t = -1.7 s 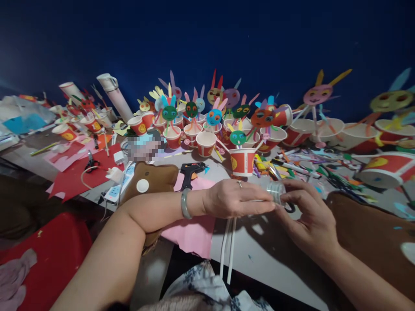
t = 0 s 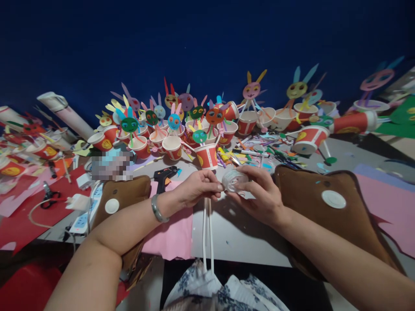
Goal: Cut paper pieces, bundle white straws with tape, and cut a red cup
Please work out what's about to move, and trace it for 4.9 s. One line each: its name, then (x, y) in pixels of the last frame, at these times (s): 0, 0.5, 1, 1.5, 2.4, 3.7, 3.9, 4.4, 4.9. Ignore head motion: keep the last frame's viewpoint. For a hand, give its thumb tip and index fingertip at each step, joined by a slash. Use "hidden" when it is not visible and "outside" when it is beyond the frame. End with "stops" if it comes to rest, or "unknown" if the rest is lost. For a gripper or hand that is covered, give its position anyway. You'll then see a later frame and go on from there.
clear tape roll: (232, 181) (232, 179) (245, 160) (268, 149) (272, 148) stops
bundle of white straws: (207, 229) (208, 228) (208, 224) (203, 223) (222, 228) (223, 214) (224, 212) (224, 209) (220, 193)
left hand: (227, 188)/(216, 184) (226, 187)/(221, 181) (214, 179)/(212, 181) (212, 193)/(201, 194) (233, 184)/(220, 185) (222, 171)/(213, 174) (221, 171)/(212, 174) (214, 162)/(211, 169) (211, 154)/(213, 164)
right hand: (231, 190)/(235, 189) (233, 188)/(230, 186) (241, 172)/(243, 167) (263, 154)/(266, 146) (225, 189)/(229, 193) (216, 201)/(230, 209) (216, 201)/(229, 208) (217, 211)/(218, 220) (221, 211)/(223, 220)

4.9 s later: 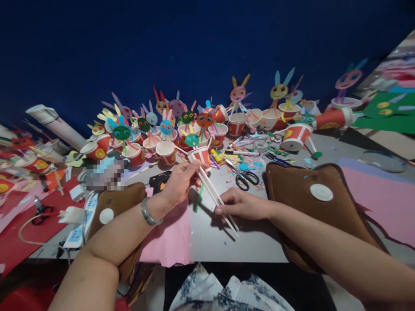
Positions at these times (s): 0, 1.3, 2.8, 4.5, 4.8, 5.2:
bundle of white straws: (213, 194) (202, 168) (208, 170) (231, 173) stops
left hand: (201, 157)/(205, 166) (212, 171)/(207, 181) (221, 188)/(217, 188) (70, 118)/(81, 121) (97, 145)/(95, 144) (98, 136)/(92, 138)
right hand: (216, 211)/(219, 220) (217, 204)/(218, 205) (213, 196)/(220, 204) (225, 173)/(232, 181) stops

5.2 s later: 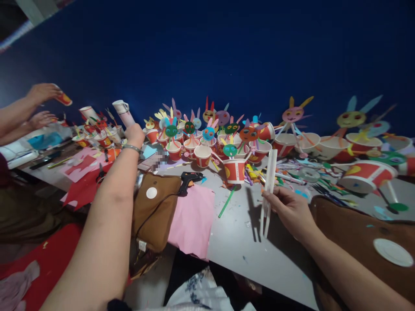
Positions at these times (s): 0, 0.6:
bundle of white straws: (268, 192) (298, 189)
left hand: (156, 130)/(151, 130) (255, 196)/(243, 196)
right hand: (262, 190)/(269, 202) (290, 183)/(291, 179)

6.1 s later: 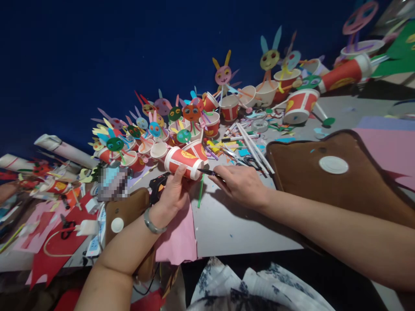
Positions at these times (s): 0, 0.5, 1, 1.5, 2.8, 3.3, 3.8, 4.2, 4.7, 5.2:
right hand: (211, 177)/(216, 179) (209, 177)/(215, 182) (210, 178)/(215, 182) (209, 177)/(215, 183) (209, 181)/(213, 187) (208, 179)/(213, 188) (212, 184)/(213, 184) (210, 181)/(212, 184) (220, 181)/(215, 180) (214, 180)/(215, 183)

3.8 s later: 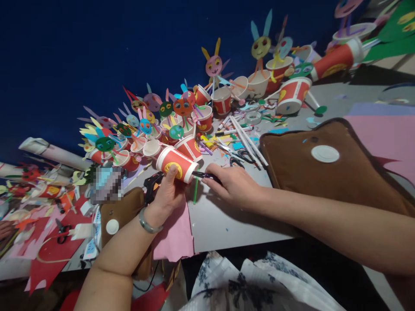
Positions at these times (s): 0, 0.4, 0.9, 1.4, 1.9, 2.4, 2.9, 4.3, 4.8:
red paper cup with yellow logo: (176, 165) (176, 160) (176, 161) (177, 161) (171, 160) (190, 169) (194, 173) (185, 170) (188, 170)
scissors with dark purple handles: (207, 176) (207, 173) (206, 171) (208, 172) (206, 172) (218, 159) (216, 160) (206, 170) (207, 167)
left hand: (174, 163)/(185, 158) (177, 167)/(181, 160) (175, 164)/(185, 164) (175, 164)/(186, 163) (163, 156)/(180, 157) (185, 169)/(199, 164) (194, 174)/(201, 164) (190, 178)/(186, 159) (193, 178)/(186, 159)
right hand: (205, 180)/(207, 180) (203, 177)/(206, 180) (213, 176)/(209, 176) (207, 176)/(209, 178) (207, 177)/(209, 175) (205, 166)/(218, 167) (203, 168)/(208, 161) (205, 176)/(210, 178) (206, 175)/(211, 174)

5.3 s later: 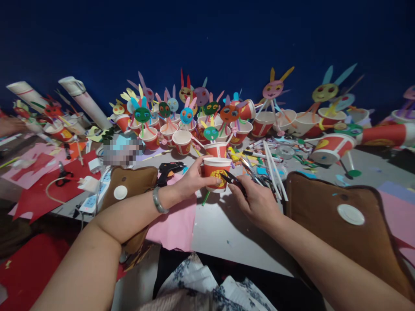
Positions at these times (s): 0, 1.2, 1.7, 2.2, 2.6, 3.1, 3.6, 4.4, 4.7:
left hand: (223, 180)/(217, 160) (215, 178)/(213, 153) (219, 182)/(214, 154) stops

